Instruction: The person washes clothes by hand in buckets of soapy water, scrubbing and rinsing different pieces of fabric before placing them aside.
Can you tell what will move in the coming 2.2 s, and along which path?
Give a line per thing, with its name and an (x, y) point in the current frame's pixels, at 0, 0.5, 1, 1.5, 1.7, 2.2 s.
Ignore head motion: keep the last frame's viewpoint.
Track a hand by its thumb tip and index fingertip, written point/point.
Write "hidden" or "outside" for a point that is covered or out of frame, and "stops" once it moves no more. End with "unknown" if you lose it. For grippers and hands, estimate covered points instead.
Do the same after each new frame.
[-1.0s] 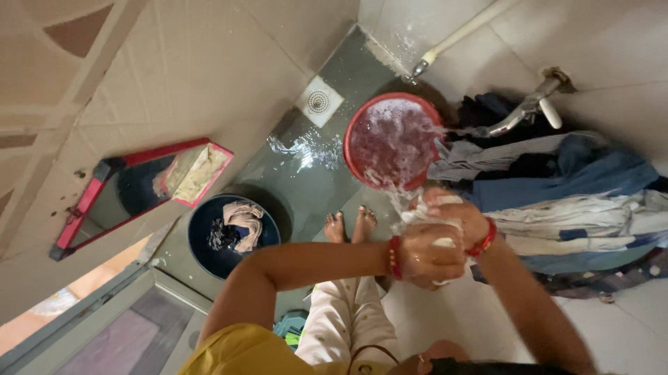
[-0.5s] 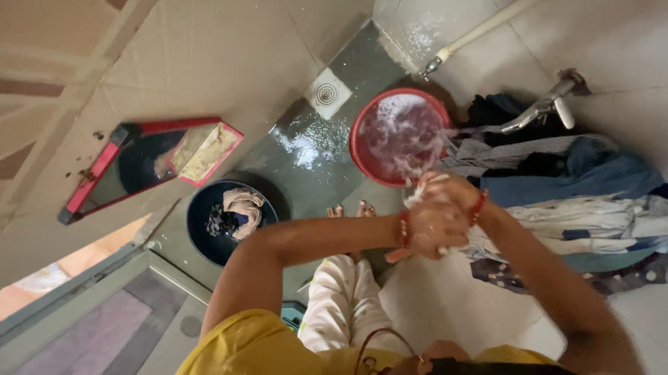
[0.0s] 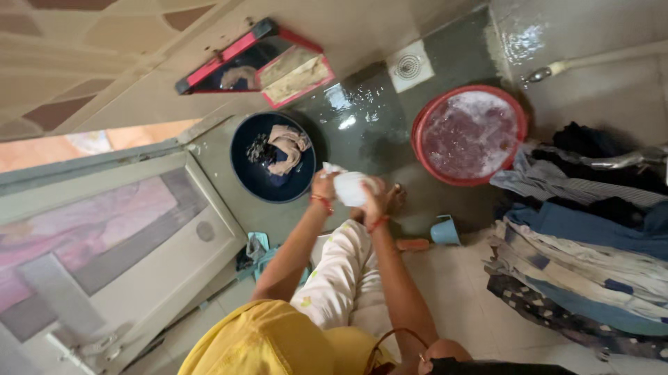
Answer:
small white cloth: (350, 187) (298, 150) stops
cream cloth with navy patches: (584, 275) (584, 275) (584, 275) (600, 283) (597, 307) (560, 215)
left hand: (339, 166)/(340, 164) (292, 181)/(266, 172) (487, 184)/(502, 172) (520, 240)/(533, 229) (536, 243)/(546, 229) (515, 187)/(529, 180)
right hand: (363, 184)/(373, 176) (382, 199)/(391, 194) (558, 254)/(569, 254) (614, 285)/(622, 284) (585, 316)/(611, 311) (538, 251)/(548, 248)

